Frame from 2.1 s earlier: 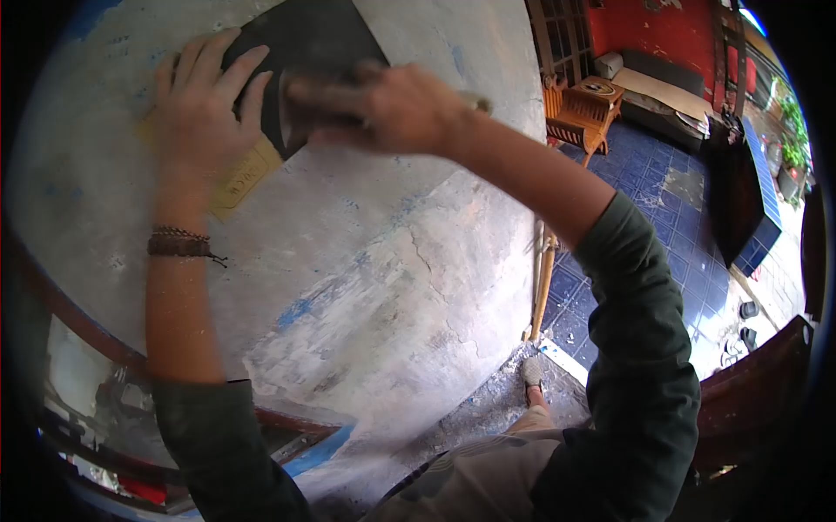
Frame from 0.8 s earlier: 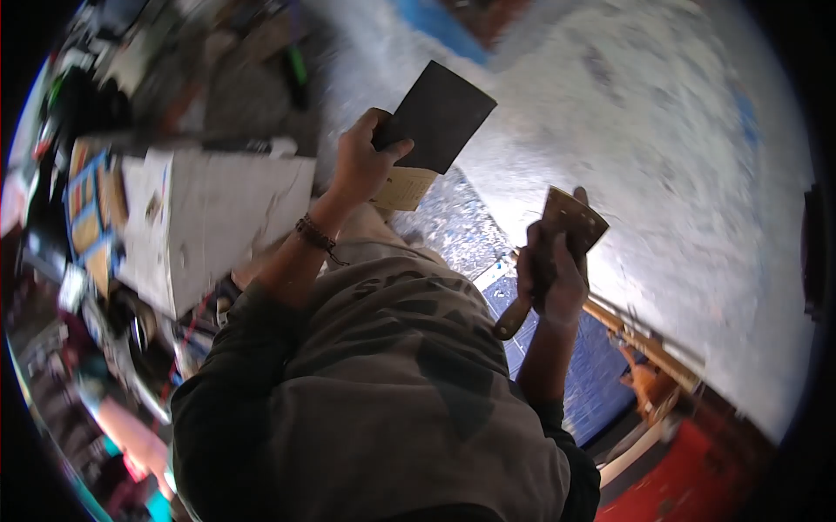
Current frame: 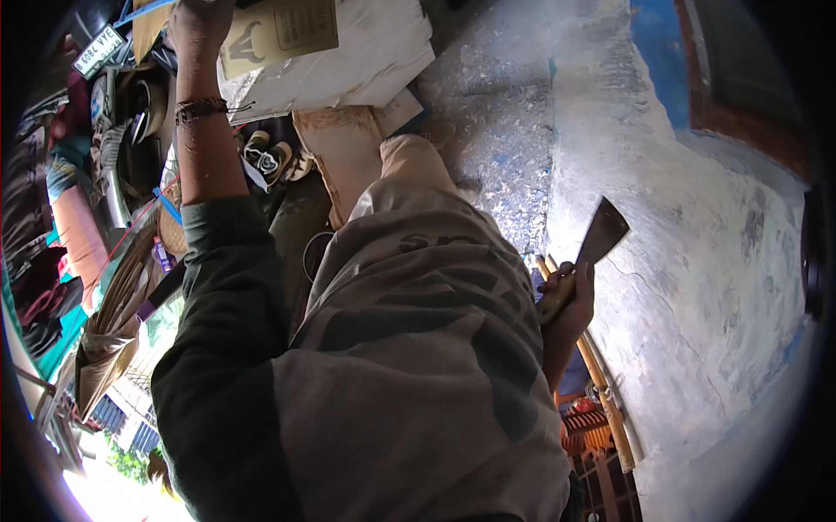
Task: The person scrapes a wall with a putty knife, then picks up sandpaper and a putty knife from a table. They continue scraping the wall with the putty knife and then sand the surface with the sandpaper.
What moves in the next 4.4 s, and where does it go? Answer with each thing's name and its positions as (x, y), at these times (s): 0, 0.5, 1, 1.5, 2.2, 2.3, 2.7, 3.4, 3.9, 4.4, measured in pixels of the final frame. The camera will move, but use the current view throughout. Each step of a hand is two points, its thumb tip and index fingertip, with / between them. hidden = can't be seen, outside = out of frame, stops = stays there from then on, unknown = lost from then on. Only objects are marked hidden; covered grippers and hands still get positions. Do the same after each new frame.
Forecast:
metal putty knife with wooden handle: (583, 258) (579, 165) (654, 308) (650, 395) hidden hidden hidden hidden hidden hidden
black sandpaper with yellow backing: (277, 33) (280, 18) outside outside hidden hidden hidden hidden hidden hidden
left hand: outside (575, 121)/(574, 121) (691, 266)/(701, 248) (697, 398)/(711, 387) unknown
right hand: (587, 261)/(572, 255) (579, 190)/(565, 175) (623, 334)/(622, 315) (619, 387)/(630, 371) unknown

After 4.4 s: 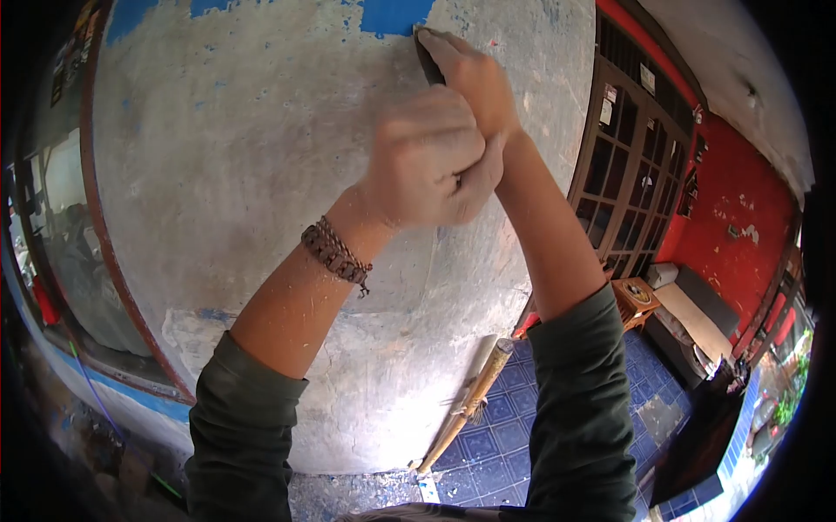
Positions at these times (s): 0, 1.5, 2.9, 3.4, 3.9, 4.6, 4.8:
metal putty knife with wooden handle: (438, 78) (437, 90) (443, 36) (437, 45) (442, 61) (444, 42) (451, 24)
left hand: (494, 139)/(451, 167) (480, 143)/(448, 172) (487, 83)/(459, 111) (483, 81)/(448, 120) (500, 104)/(461, 129) (508, 82)/(468, 111) (519, 60)/(480, 87)
right hand: (429, 66)/(425, 35) (428, 71)/(426, 50) (438, 40)/(432, 19) (438, 57)/(431, 33) (434, 49)/(438, 33) (437, 40)/(437, 17) (446, 28)/(447, 6)

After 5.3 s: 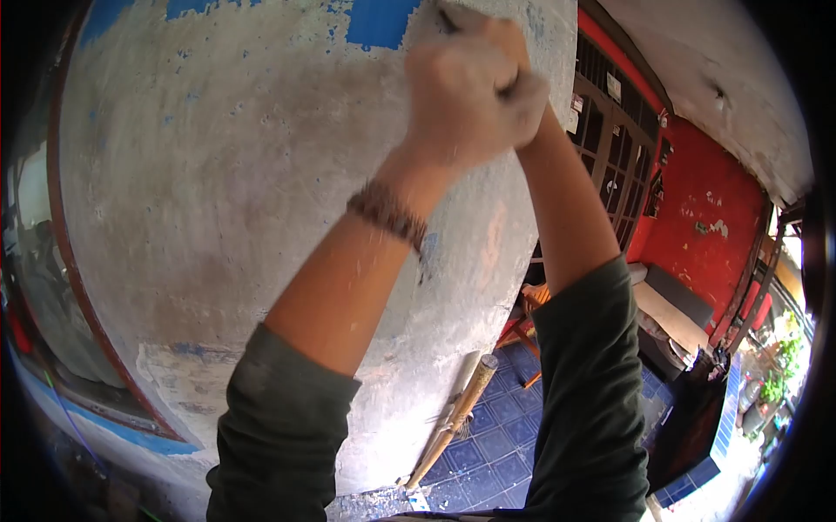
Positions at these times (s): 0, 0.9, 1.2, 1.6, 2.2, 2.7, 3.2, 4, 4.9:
metal putty knife with wooden handle: (451, 26) (468, 78) (471, 73) (476, 39) (477, 18) (470, 140) (415, 263) (473, 78) (461, 10)
left hand: (523, 73)/(490, 101) (529, 124)/(492, 156) (529, 115)/(494, 147) (535, 83)/(505, 110) (537, 42)/(505, 66) (498, 185)/(472, 223) (433, 359)/(405, 329) (238, 159)/(214, 72) (240, 158)/(211, 73)
right hand: (444, 37)/(440, 12) (457, 66)/(455, 33) (458, 60)/(455, 34) (465, 37)/(464, 17) (469, 26)/(467, 12) (484, 209)/(476, 186) (428, 303)/(396, 298) (487, 94)/(479, 82) (469, 28)/(482, 29)

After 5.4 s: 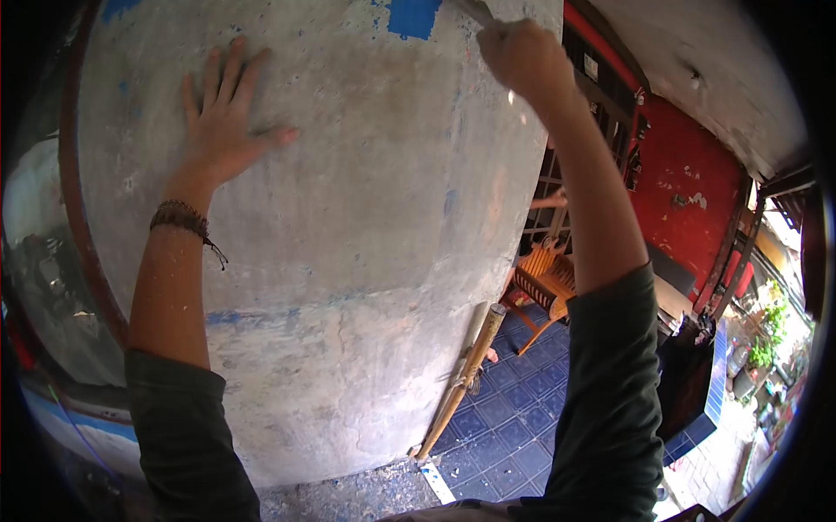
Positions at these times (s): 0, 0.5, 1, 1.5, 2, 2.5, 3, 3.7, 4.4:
metal putty knife with wooden handle: (486, 18) (491, 31) (488, 1) (496, 24) (496, 1) (498, 16) outside outside outside
right hand: (490, 34)/(505, 38) (492, 40)/(508, 50) (496, 10)/(507, 18) (499, 31)/(516, 32) (500, 10)/(514, 18) (496, 23)/(517, 22) outside/(528, 7) (509, 5)/(535, 13) outside/(530, 11)

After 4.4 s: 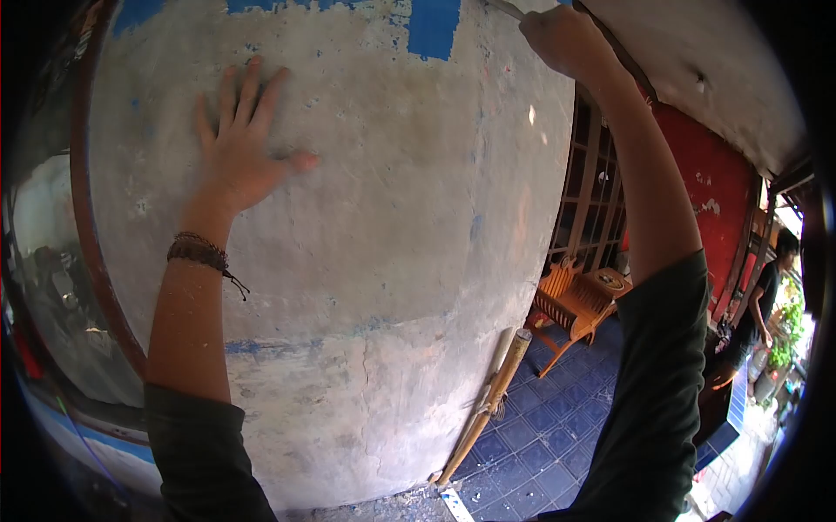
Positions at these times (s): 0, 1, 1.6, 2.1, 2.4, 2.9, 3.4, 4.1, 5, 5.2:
right hand: (531, 15)/(547, 27) (536, 6)/(547, 13) (531, 5)/(540, 11) (525, 9)/(537, 11) (528, 8)/(542, 8) (528, 0)/(539, 7) (537, 4)/(544, 11) outside outside (527, 7)/(534, 13)

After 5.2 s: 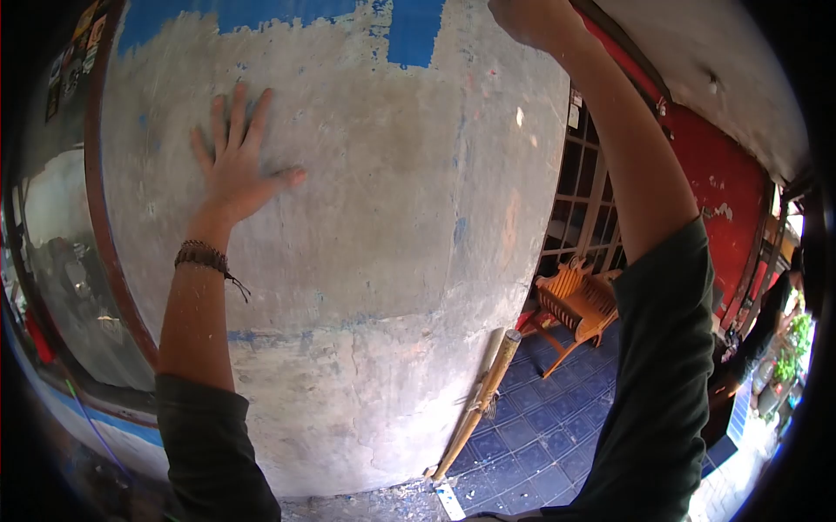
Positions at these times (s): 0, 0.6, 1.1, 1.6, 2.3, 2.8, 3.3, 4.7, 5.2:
right hand: (509, 9)/(519, 14) outside outside outside (500, 1)/(512, 15) (502, 23)/(523, 26) outside/(512, 6) (514, 3)/(525, 7) outside

